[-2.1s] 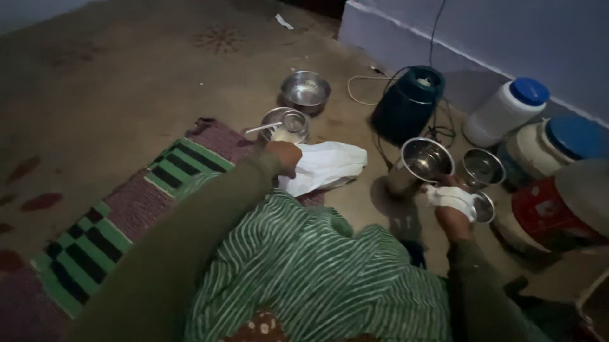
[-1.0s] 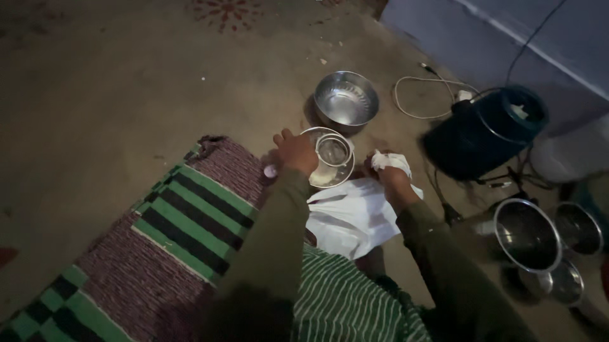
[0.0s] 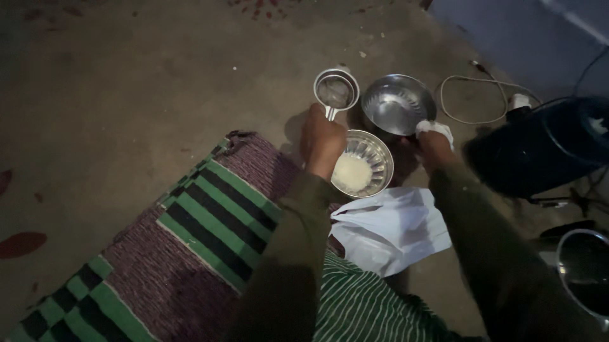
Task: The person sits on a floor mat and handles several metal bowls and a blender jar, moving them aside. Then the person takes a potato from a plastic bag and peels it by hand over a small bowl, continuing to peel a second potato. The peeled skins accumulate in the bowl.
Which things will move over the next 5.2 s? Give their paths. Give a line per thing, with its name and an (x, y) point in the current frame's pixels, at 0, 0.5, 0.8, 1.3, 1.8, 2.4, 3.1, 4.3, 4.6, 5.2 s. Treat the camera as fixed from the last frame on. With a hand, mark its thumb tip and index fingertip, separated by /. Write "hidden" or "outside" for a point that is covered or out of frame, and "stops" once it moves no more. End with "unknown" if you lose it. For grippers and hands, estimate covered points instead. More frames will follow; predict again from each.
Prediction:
small metal strainer: (336, 92) (338, 96) (337, 101) (338, 102) (333, 101) (336, 109) (340, 121) (505, 204) (515, 213) (517, 211)
wide steel bowl: (398, 105) (433, 130) (434, 137) (434, 136) (428, 135) (418, 122) (445, 162) stops
fluted steel bowl: (360, 163) (360, 163) (360, 163) (360, 163) (360, 163) (364, 153) (388, 210) outside outside outside
left hand: (333, 122)/(324, 112) (335, 126)/(326, 114) (337, 129)/(327, 123) (337, 130)/(333, 131) (337, 128)/(333, 124) (328, 130)/(323, 122) (330, 160)/(317, 150) (479, 223)/(469, 230) (483, 231)/(475, 236) (484, 232)/(476, 230)
right hand: (414, 125)/(409, 126) (466, 152)/(463, 159) (473, 160)/(472, 164) (472, 165)/(466, 163) (453, 157)/(445, 153) (429, 152)/(426, 147) (408, 223)/(397, 217) outside outside outside

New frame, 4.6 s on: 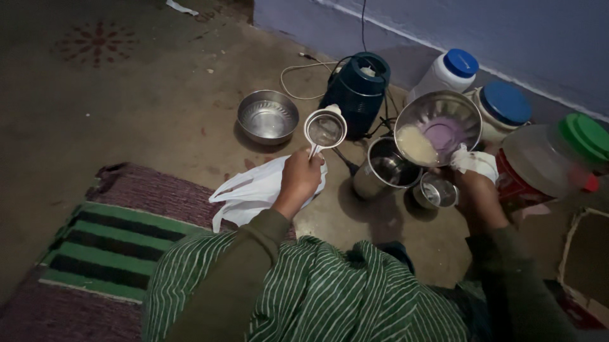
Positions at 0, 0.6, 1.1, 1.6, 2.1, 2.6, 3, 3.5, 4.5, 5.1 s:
small metal strainer: (324, 131) (328, 129) (322, 125) (317, 125) (315, 120) (295, 129) (294, 141) (306, 141) (284, 122) (261, 86)
fluted steel bowl: (439, 129) (422, 135) (424, 137) (419, 138) (422, 137) (365, 189) (337, 199) (329, 196) stops
steel blender jar: (387, 167) (387, 167) (387, 167) (387, 167) (387, 167) (387, 167) (387, 167) (387, 167) (410, 169) (419, 161)
left hand: (318, 153)/(319, 160) (321, 154)/(320, 156) (318, 152)/(320, 155) (318, 151)/(319, 152) (317, 150)/(320, 151) (292, 153)/(295, 155) (286, 162)/(289, 164) (293, 164)/(294, 161) (274, 144)/(272, 138) (256, 110)/(252, 102)
right hand: (443, 176)/(448, 165) (441, 169)/(457, 150) (444, 161)/(462, 146) (436, 163)/(446, 149) (437, 166)/(438, 155) (392, 219)/(388, 211) (360, 219)/(359, 217) (407, 172)/(402, 172) (437, 181)/(436, 176) (416, 170)/(420, 158)

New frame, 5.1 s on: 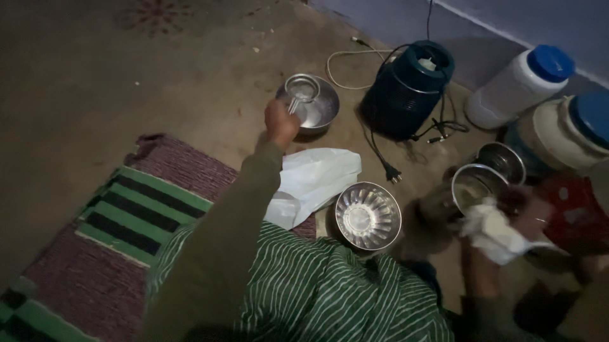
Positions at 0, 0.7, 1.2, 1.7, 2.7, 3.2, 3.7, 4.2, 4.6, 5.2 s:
small metal strainer: (301, 91) (297, 79) (299, 100) stops
fluted steel bowl: (367, 216) (366, 210) (381, 203) (391, 206) stops
white plastic bag: (309, 182) (309, 182) (319, 179) (320, 187) (327, 187) (339, 187) (341, 178) (333, 185) (328, 185) (309, 200)
yellow lemon with dark blemish: hidden hidden hidden hidden hidden hidden (323, 178) (319, 177) (315, 177) (331, 188)
left hand: (294, 114)/(290, 105) (288, 101)/(285, 85) (293, 184)/(303, 171) (318, 173)/(319, 171) (283, 209)/(288, 202) (324, 175)/(323, 161) (327, 155)/(323, 152) (327, 168)/(327, 156) (301, 188)/(320, 168) (325, 208)/(337, 176)
right hand: (477, 212)/(484, 198) (401, 210)/(402, 193) (407, 214)/(407, 201) (321, 213)/(318, 203) (345, 215)/(355, 185) (353, 213)/(352, 185) (349, 221)/(341, 203) (349, 226)/(348, 216) (348, 222)/(353, 219) (342, 208)/(351, 178)

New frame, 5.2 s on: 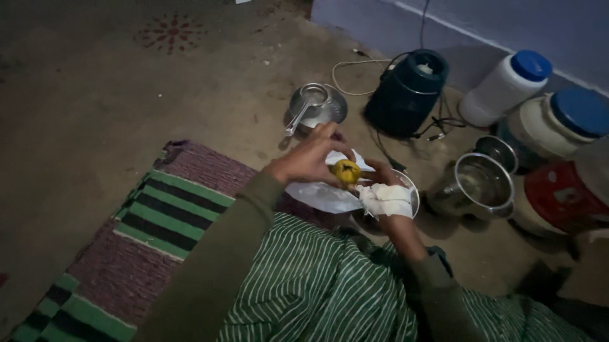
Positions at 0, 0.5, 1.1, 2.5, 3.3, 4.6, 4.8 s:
white plastic bag: (325, 188) (325, 188) (325, 188) (325, 188) (325, 188) (325, 188) (324, 206)
yellow lemon with dark blemish: (346, 172) (443, 243) outside hidden hidden hidden hidden
left hand: (342, 188)/(352, 160) (438, 270)/(453, 216) outside unknown
right hand: (356, 191)/(363, 164) (437, 265)/(454, 232) outside unknown

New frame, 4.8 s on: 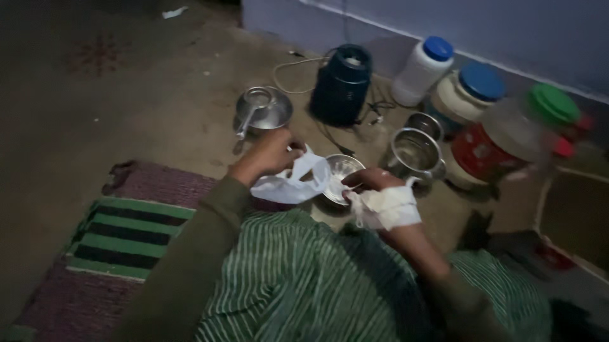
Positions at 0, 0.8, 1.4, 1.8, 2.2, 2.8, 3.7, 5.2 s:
white plastic bag: (293, 179) (312, 183) (314, 188) (309, 181) (314, 163) (316, 165) (321, 164) (305, 154)
orange-yellow lemon: hidden (298, 179) (298, 168) (297, 160) (327, 145) (325, 146) (332, 147) (336, 152)
left hand: (304, 155)/(306, 151) (293, 147)/(307, 112) (294, 151)/(305, 135) (287, 136)/(299, 124) (278, 120)/(289, 110) (296, 128)/(305, 121) (313, 154)/(314, 146) (295, 144)/(296, 130)
right hand: (346, 195)/(349, 184) (318, 198)/(316, 192) (305, 192)/(304, 181) (302, 169)/(301, 153) (326, 155)/(338, 137) (322, 155)/(341, 126) (330, 155)/(345, 128) (330, 163)/(339, 146)

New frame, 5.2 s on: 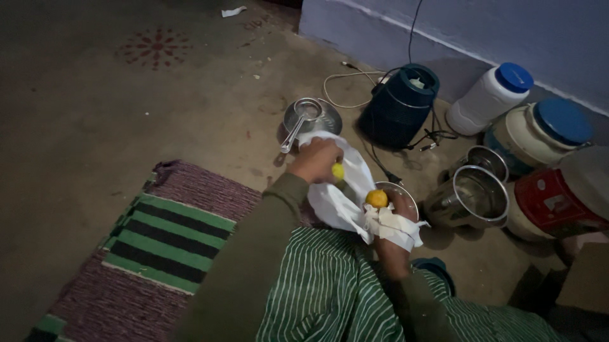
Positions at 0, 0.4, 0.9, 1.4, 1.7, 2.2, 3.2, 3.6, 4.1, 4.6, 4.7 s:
white plastic bag: (341, 187) (344, 184) (348, 186) (331, 199) (314, 205) (314, 205) (317, 221) (260, 207) (274, 190) stops
orange-yellow lemon: (377, 199) (371, 197) (377, 186) (362, 201) (334, 210) (278, 204) (443, 219) (442, 229) (419, 276) (437, 285) hidden
bright yellow lemon: hidden hidden hidden (327, 178) (304, 161) (293, 144) (352, 229) (368, 225) (394, 217) (402, 218) (405, 220)
left hand: (332, 177)/(335, 162) (340, 171)/(341, 168) (347, 181)/(351, 180) (321, 182)/(324, 168) (308, 165)/(302, 148) (296, 152)/(286, 130) (352, 229)/(350, 222) (238, 181)/(234, 172) (383, 225)/(393, 200) (401, 231)/(403, 197) (400, 231)/(401, 195)
right hand: (368, 208)/(382, 191) (369, 206)/(376, 187) (375, 200)/(382, 180) (354, 208)/(362, 193) (335, 218)/(333, 202) (278, 210)/(281, 201) (452, 219)/(439, 211) (442, 233)/(438, 218) (422, 262)/(417, 254) (418, 228)/(413, 217) (413, 225)/(410, 212)

